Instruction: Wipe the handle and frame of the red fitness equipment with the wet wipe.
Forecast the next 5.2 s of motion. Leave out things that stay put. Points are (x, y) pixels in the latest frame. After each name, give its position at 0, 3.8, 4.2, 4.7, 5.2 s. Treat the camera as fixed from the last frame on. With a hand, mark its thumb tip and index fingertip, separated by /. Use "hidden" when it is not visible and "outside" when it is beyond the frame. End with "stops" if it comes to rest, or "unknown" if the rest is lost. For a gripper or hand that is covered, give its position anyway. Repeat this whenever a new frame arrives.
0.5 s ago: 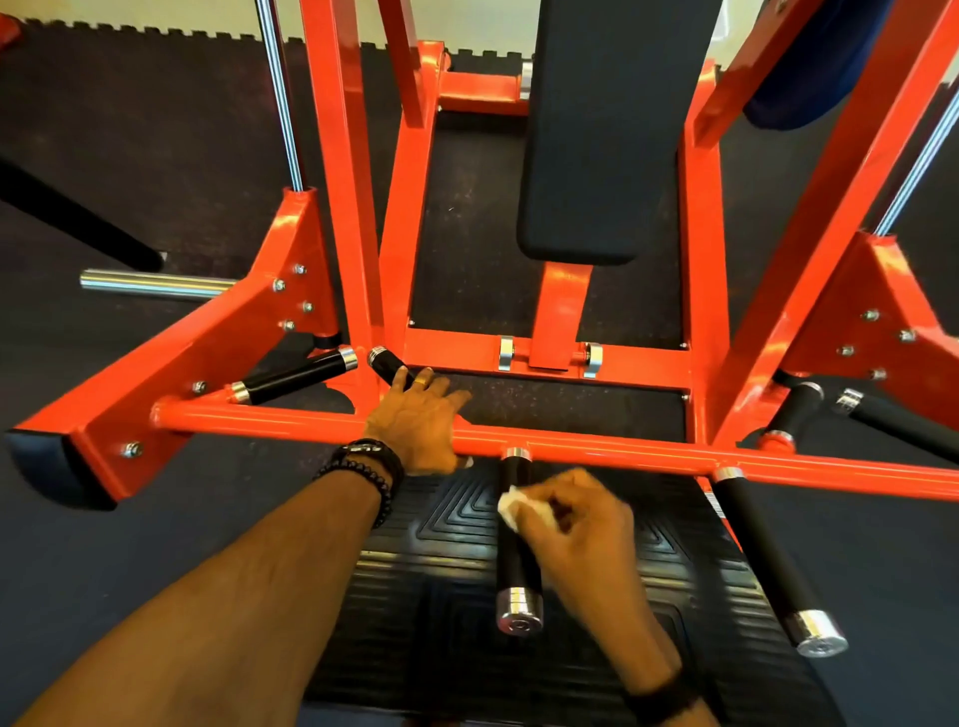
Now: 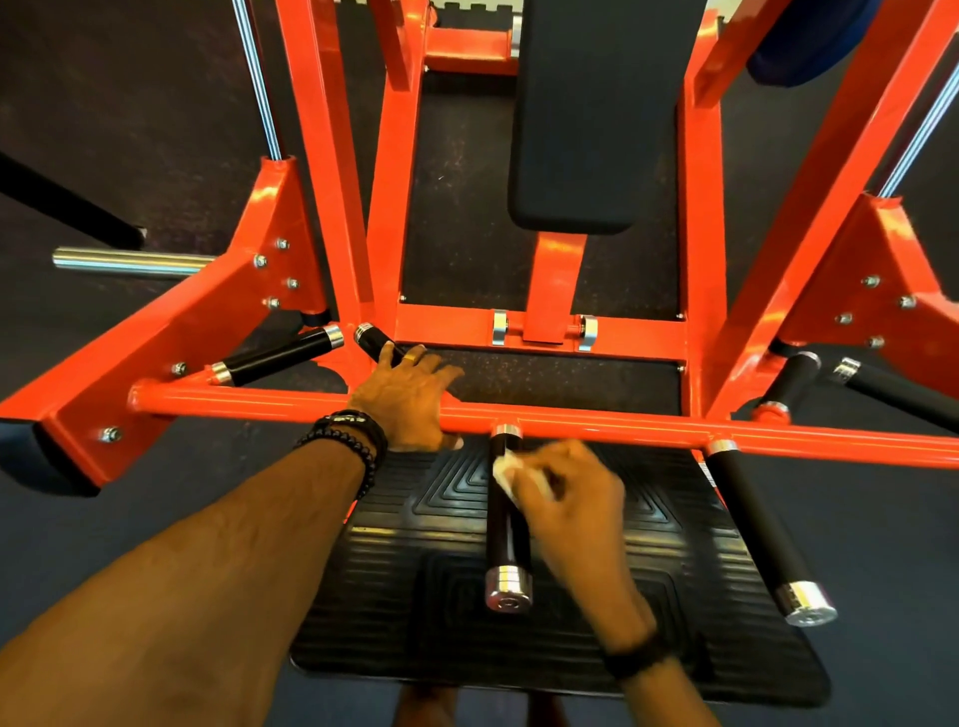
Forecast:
white wet wipe: (515, 475) (490, 557) (491, 566) (510, 560) (530, 554)
left hand: (464, 440)/(461, 365) (457, 439)/(442, 382) (456, 438)/(442, 379) (457, 435)/(445, 379) (464, 440)/(453, 370)
right hand: (501, 465)/(505, 471) (523, 565)/(522, 530) (481, 586)/(470, 582) (488, 576)/(480, 569) (520, 556)/(502, 558)

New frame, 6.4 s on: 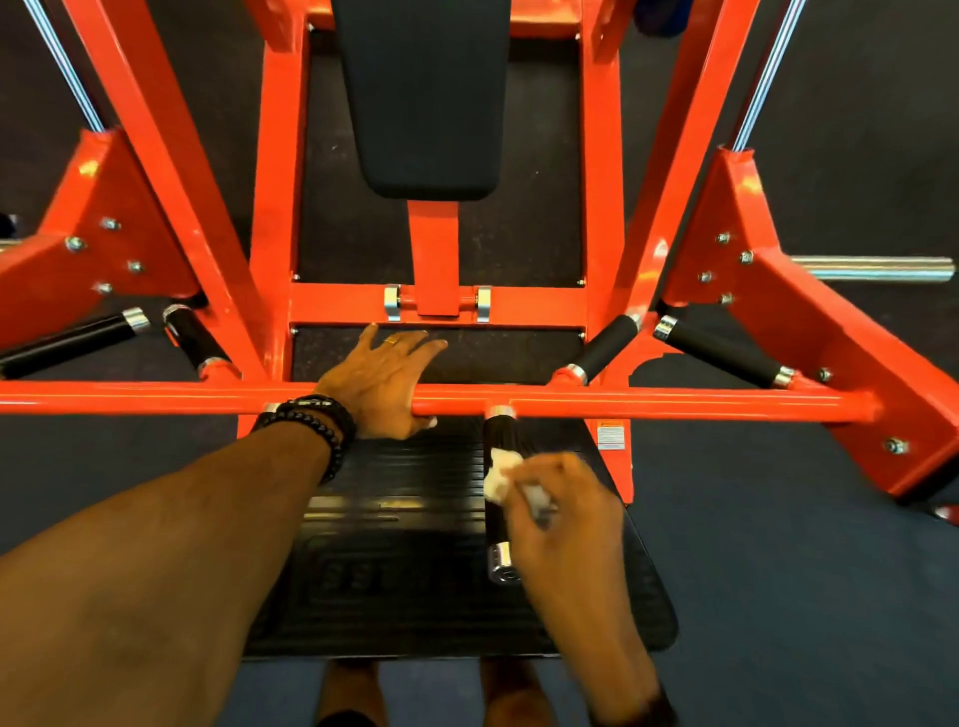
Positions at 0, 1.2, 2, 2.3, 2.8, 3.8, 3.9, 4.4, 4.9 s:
white wet wipe: (506, 478) (511, 438) (481, 543) (475, 437) (476, 444) (471, 556) (469, 553) (612, 580) (691, 532)
left hand: (435, 420)/(443, 336) (430, 419)/(436, 344) (428, 421)/(433, 349) (426, 421)/(430, 350) (425, 422)/(431, 352) (425, 421)/(431, 351) (426, 420)/(431, 351) (445, 422)/(438, 337) (580, 436)/(538, 332)
right hand: (502, 489)/(503, 484) (507, 436)/(505, 445) (528, 545)/(492, 535) (516, 486)/(483, 474) (537, 462)/(477, 457) (446, 583)/(455, 582) (485, 557)/(473, 547) (639, 617)/(626, 607) (738, 538)/(728, 542)

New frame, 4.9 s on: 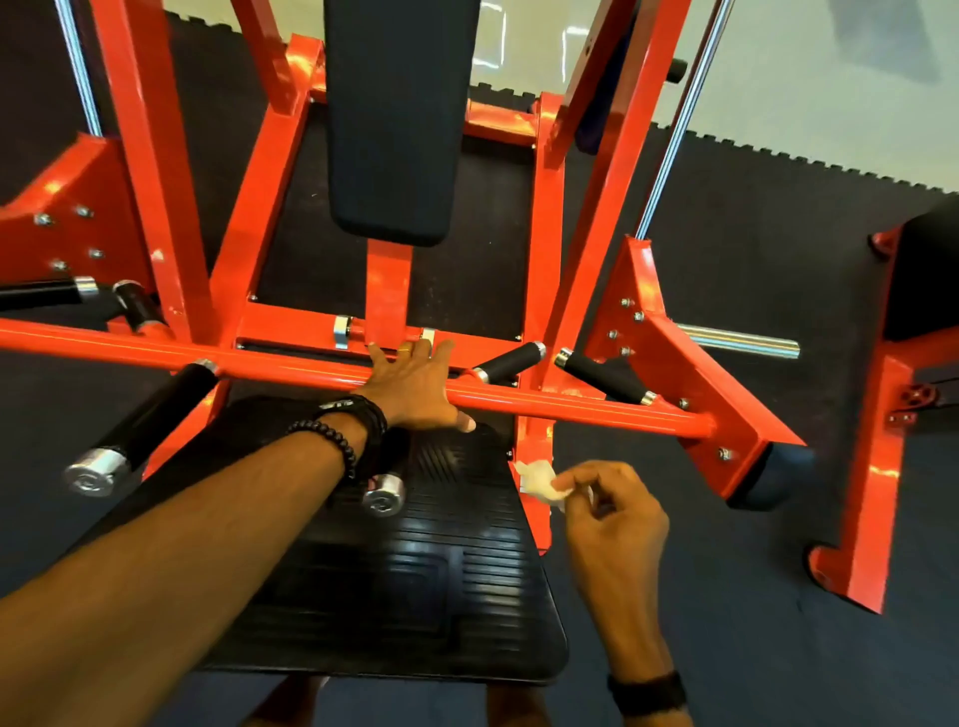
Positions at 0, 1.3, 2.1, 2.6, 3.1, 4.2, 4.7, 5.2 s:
white wet wipe: (539, 481) (512, 346) (507, 348) (530, 340) (501, 358) (487, 370) (514, 356) (509, 346)
left hand: (474, 424)/(451, 337) (477, 426)/(461, 390) (475, 425)/(458, 390) (472, 426)/(454, 396) (474, 423)/(456, 397) (475, 424)/(454, 398) (476, 428)/(456, 398) (477, 425)/(458, 385)
right hand: (579, 494)/(560, 480) (511, 356)/(508, 357) (525, 360)/(508, 346) (532, 357)/(522, 352) (507, 356)/(500, 354) (512, 359)/(504, 365) (527, 352)/(521, 350) (514, 353)/(511, 357)

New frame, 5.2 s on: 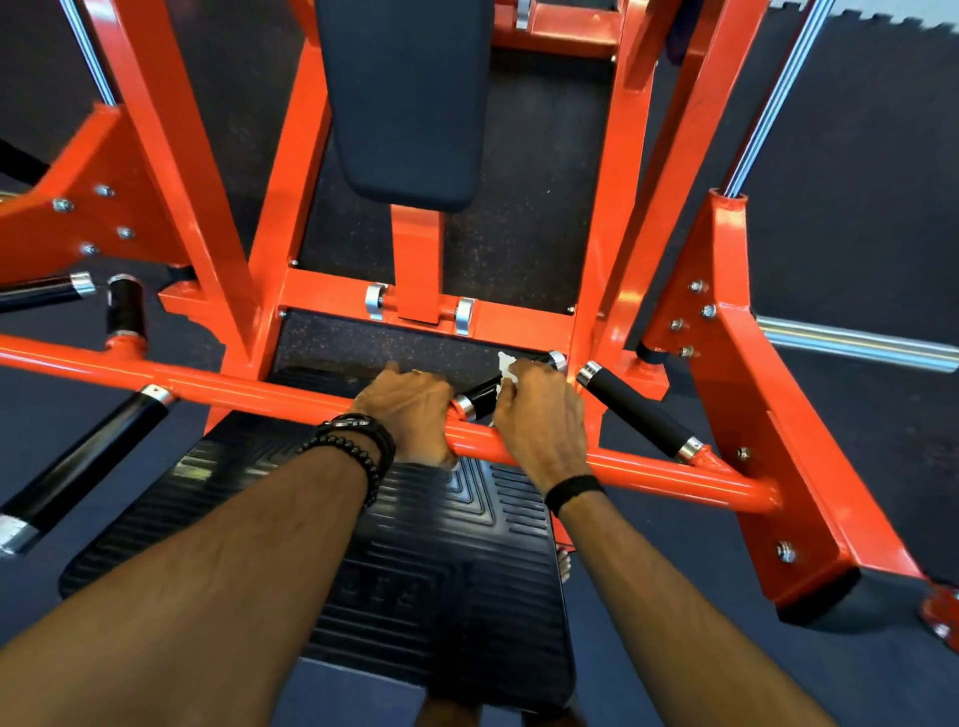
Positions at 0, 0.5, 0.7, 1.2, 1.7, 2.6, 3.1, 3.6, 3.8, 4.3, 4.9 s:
white wet wipe: (506, 369) (509, 380) (545, 362) (543, 382) (509, 393) (513, 397) (515, 399) (523, 357) (481, 386) (588, 365) (647, 416)
left hand: (458, 465)/(449, 407) (462, 445)/(440, 404) (453, 445)/(442, 414) (458, 441)/(447, 395) (460, 437)/(447, 398) (455, 446)/(445, 399) (454, 449)/(441, 407) (453, 445)/(440, 416) stops
right hand: (510, 379)/(509, 381) (518, 374)/(510, 373) (562, 364)/(554, 361) (547, 382)/(549, 376) (517, 386)/(513, 392) (471, 380)/(479, 392) (494, 354)/(509, 378) (541, 403)/(512, 377) (503, 398)/(483, 392) (606, 354)/(609, 359) (664, 410)/(653, 407)

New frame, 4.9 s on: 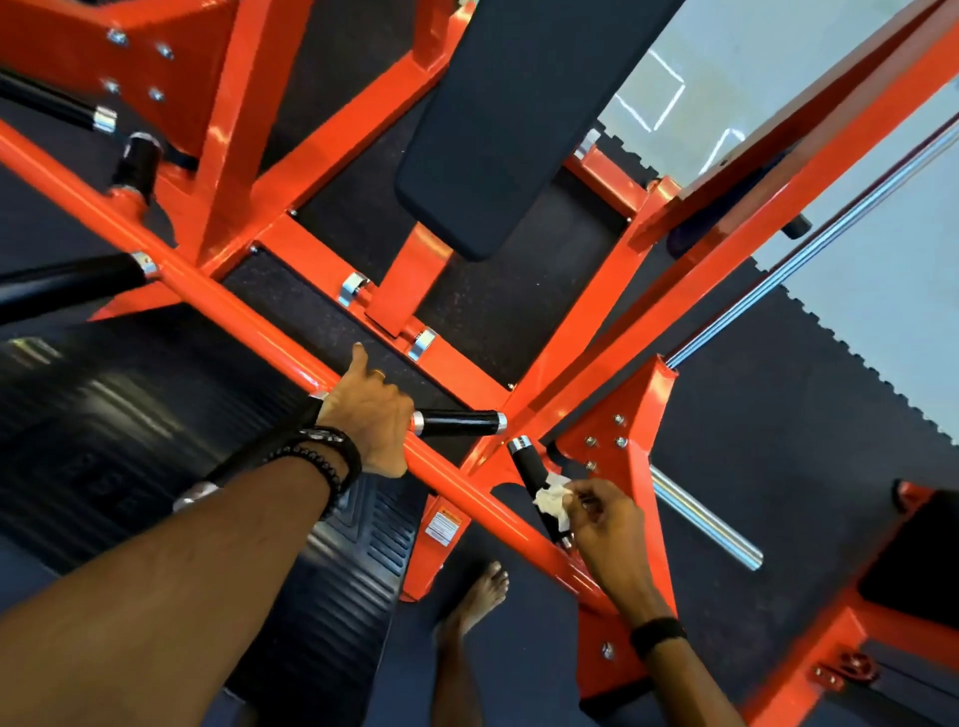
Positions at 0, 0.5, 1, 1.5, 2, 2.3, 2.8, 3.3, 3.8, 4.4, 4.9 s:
white wet wipe: (554, 499) (573, 517) (536, 448) (538, 467) (542, 482) (540, 478) (536, 469) (544, 463) (513, 470) (540, 519) (529, 514)
left hand: (394, 447)/(387, 422) (477, 434)/(420, 384) (465, 408)/(414, 407) (462, 400)/(411, 406) (462, 401)/(405, 421) (458, 399)/(399, 422) (457, 400)/(405, 425) (457, 400)/(406, 421) stops
right hand: (569, 500)/(563, 494) (587, 511)/(573, 509) (545, 455)/(534, 447) (554, 475)/(535, 471) (551, 492)/(541, 493) (535, 497)/(526, 511) (540, 493)/(533, 492) (555, 475)/(552, 492) (536, 450)/(532, 462) (551, 444)/(536, 505) (524, 509)/(524, 503)

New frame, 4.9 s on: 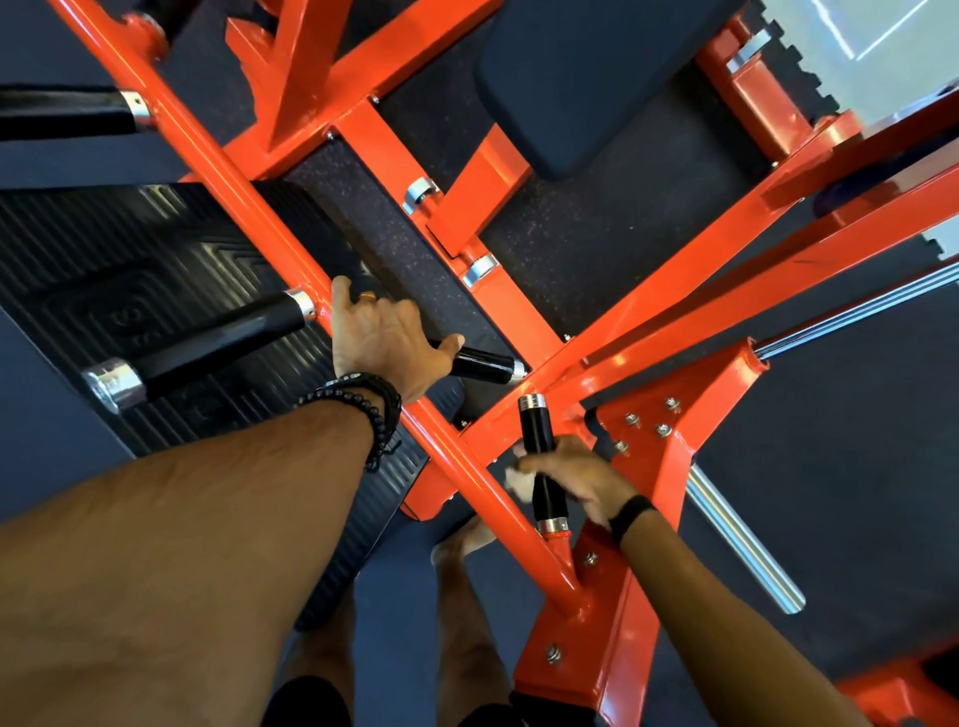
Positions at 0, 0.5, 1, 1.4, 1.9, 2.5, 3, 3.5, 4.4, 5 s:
white wet wipe: (520, 481) (514, 436) (525, 416) (544, 450) (561, 476) (536, 421) (602, 487) (735, 492) hidden hidden
left hand: (463, 334)/(407, 340) (461, 334)/(407, 343) (462, 333)/(406, 342) (462, 334)/(403, 343) (462, 333)/(401, 344) (461, 333)/(401, 333) (499, 409)/(465, 339) (544, 435)/(569, 213) unknown
right hand: (515, 474)/(519, 468) (546, 451)/(526, 441) (547, 429)/(543, 424) (557, 449)/(550, 436) (563, 470)/(563, 496) (553, 415)/(552, 420) (637, 471)/(621, 477) (814, 573)/(810, 504) unknown

